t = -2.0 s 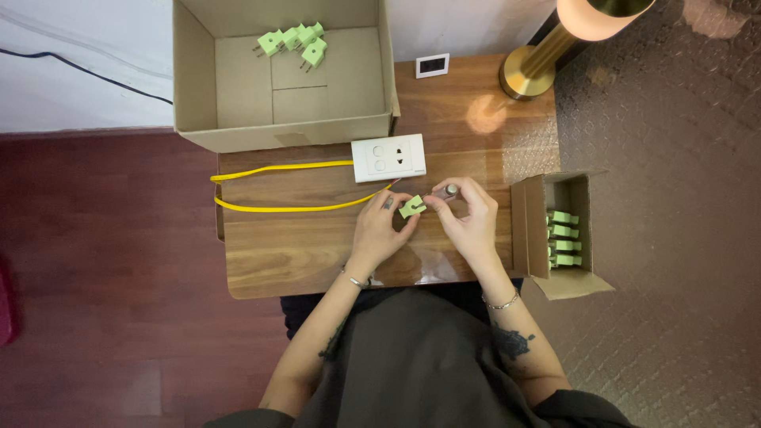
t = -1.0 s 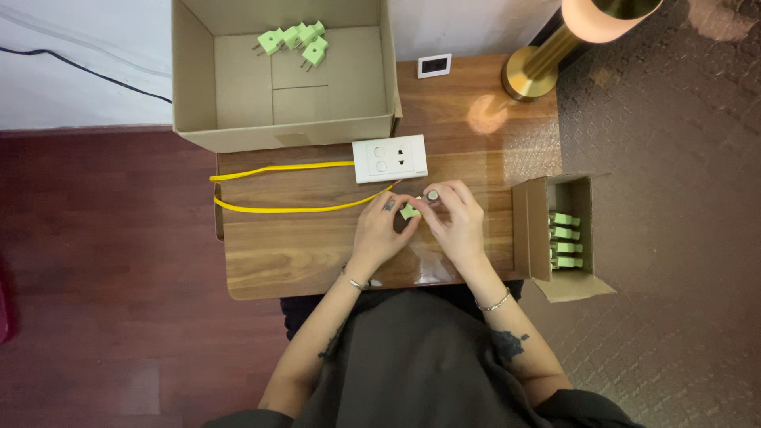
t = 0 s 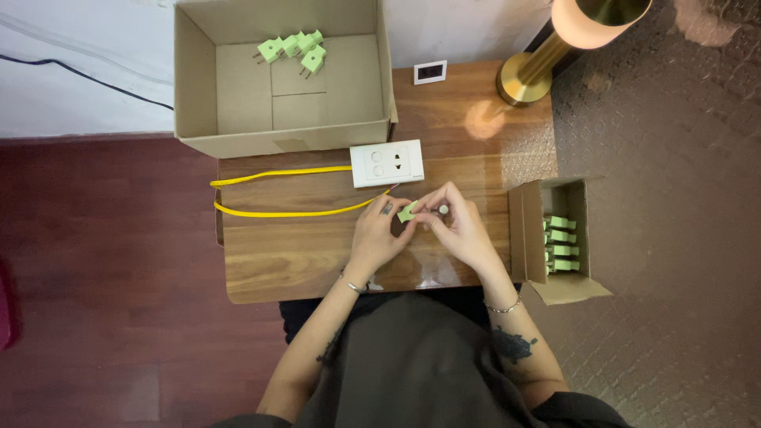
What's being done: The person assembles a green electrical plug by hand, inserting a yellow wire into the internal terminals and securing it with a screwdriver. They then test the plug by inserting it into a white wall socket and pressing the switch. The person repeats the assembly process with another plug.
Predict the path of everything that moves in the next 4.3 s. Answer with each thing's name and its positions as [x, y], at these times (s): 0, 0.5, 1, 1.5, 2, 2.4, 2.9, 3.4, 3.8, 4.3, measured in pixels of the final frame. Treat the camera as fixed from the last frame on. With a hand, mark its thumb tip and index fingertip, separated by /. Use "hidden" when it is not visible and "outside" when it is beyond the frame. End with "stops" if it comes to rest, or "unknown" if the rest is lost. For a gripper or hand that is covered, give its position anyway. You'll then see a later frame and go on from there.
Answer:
clear-handled screwdriver: [438, 210] [426, 205] [421, 212] [424, 214] [423, 206] [421, 215] [426, 205] [424, 204] [428, 210] [424, 203]
right hand: [416, 214]/[426, 206] [422, 212]/[412, 198] [412, 220]/[410, 209] [407, 224]/[413, 205] [424, 209]/[408, 200] [409, 222]/[414, 209] [414, 218]/[411, 191] [421, 208]/[414, 202] [409, 221]/[416, 204] [423, 207]/[409, 197]

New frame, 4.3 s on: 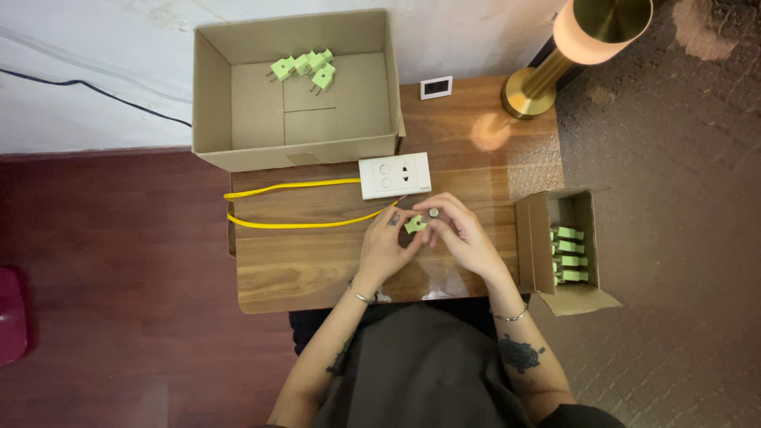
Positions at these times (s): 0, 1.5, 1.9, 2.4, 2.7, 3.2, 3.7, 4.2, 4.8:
right hand: [431, 218]/[417, 208] [424, 225]/[419, 201] [417, 228]/[421, 215] [414, 237]/[423, 216] [420, 228]/[421, 218] [413, 233]/[421, 217] [432, 215]/[414, 205] [415, 232]/[420, 219] [413, 237]/[424, 219]

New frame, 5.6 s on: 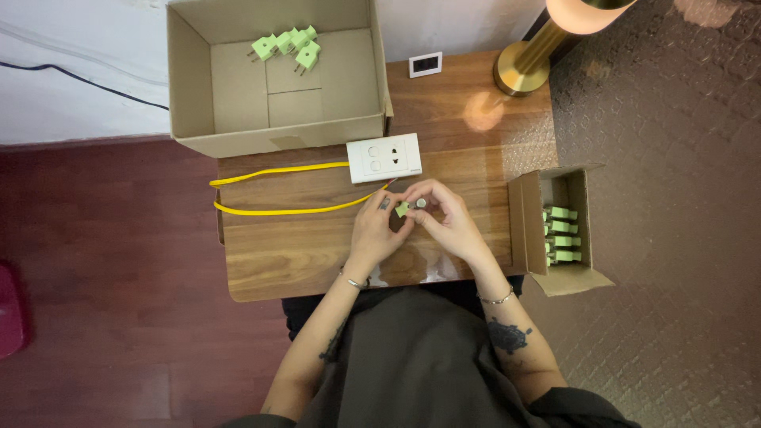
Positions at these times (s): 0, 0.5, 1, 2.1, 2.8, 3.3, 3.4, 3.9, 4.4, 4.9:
clear-handled screwdriver: [419, 203] [423, 200] [471, 177] [464, 169] stops
left hand: [410, 219]/[406, 202] [412, 218]/[407, 201] [413, 217]/[407, 201] [411, 220]/[406, 203] [403, 226]/[400, 201] [403, 223]/[399, 206] [404, 222]/[398, 206] [402, 238]/[400, 220] stops
right hand: [404, 213]/[407, 200] [411, 206]/[407, 193] [466, 179]/[472, 176] [430, 211]/[421, 202] [430, 211]/[424, 200] [428, 210]/[423, 199] [430, 209]/[423, 199] [420, 220]/[416, 207] [408, 232]/[408, 215] [409, 234]/[407, 216]

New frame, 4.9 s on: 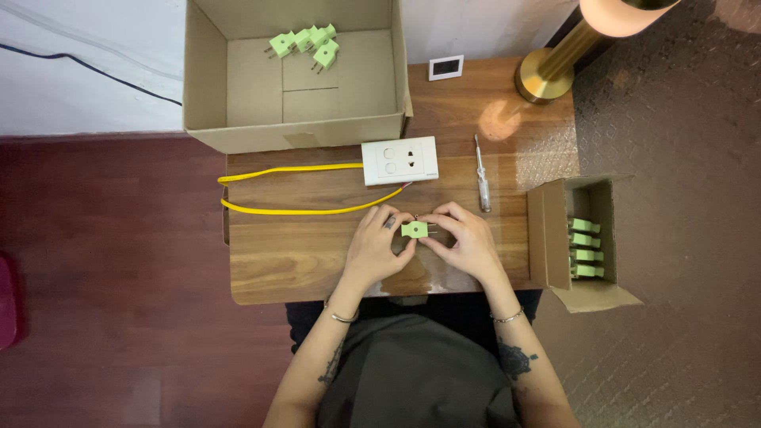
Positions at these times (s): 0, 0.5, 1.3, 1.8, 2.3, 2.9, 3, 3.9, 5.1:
green plug cover: hidden [421, 225] [428, 208] [435, 204] stops
metal plug prong: hidden hidden [433, 225] [432, 226] [431, 226] [432, 225] [432, 225] [436, 215] [436, 210]
right hand: [422, 240]/[421, 221] [427, 236]/[426, 217] [440, 214]/[432, 207] [443, 212]/[438, 202] [443, 212]/[436, 201] [436, 226]/[434, 222] [436, 227]/[435, 224] [447, 218]/[444, 217] [434, 237]/[432, 232]

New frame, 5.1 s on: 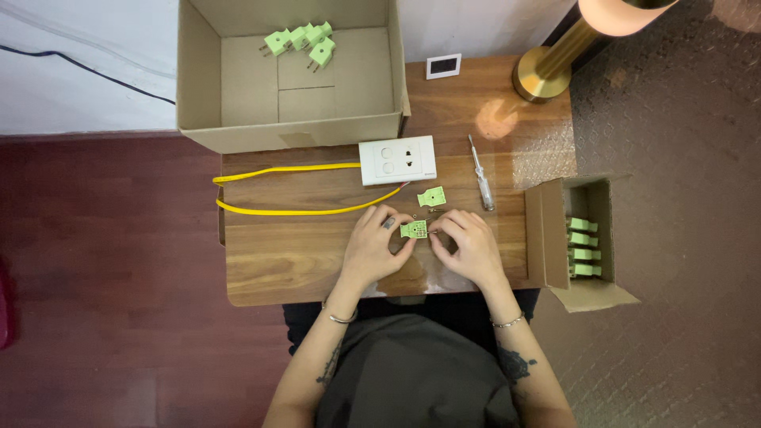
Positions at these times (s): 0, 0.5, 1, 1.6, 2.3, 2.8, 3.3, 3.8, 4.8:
yellow cable: [297, 213] [297, 213] [297, 213] [297, 213] [298, 223] stops
metal plug prong: [429, 232] [429, 230] [438, 215] hidden hidden hidden hidden hidden hidden
left hand: [413, 242]/[412, 224] [413, 241]/[412, 223] [412, 241]/[412, 223] [414, 243]/[411, 220] [394, 212]/[394, 210] [398, 238]/[398, 234] [395, 232]/[401, 234] stops
right hand: [432, 237]/[430, 232] [435, 235]/[433, 232] [446, 222]/[446, 222] [429, 237]/[428, 220] stops

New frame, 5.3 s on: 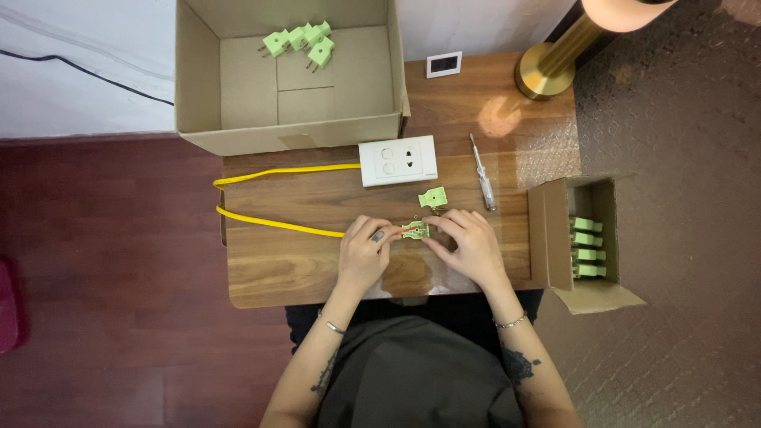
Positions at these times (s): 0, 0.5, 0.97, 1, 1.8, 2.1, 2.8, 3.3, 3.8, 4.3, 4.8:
metal plug prong: hidden [436, 210] [436, 210] [436, 210] [436, 210] [436, 210] [436, 210] [438, 211] [437, 210] [428, 224] [428, 227]
metal plug prong: hidden [439, 217] [438, 216] [439, 216] [429, 233] stops
right hand: [425, 239]/[425, 224] [437, 226]/[438, 218] [444, 221]/[443, 217] [444, 221]/[443, 218] [432, 231]/[435, 233] [432, 233]/[431, 235] [429, 234]/[429, 232] [447, 214]/[445, 211] [447, 214]/[444, 210] [437, 225]/[433, 225] [437, 225]/[432, 227]

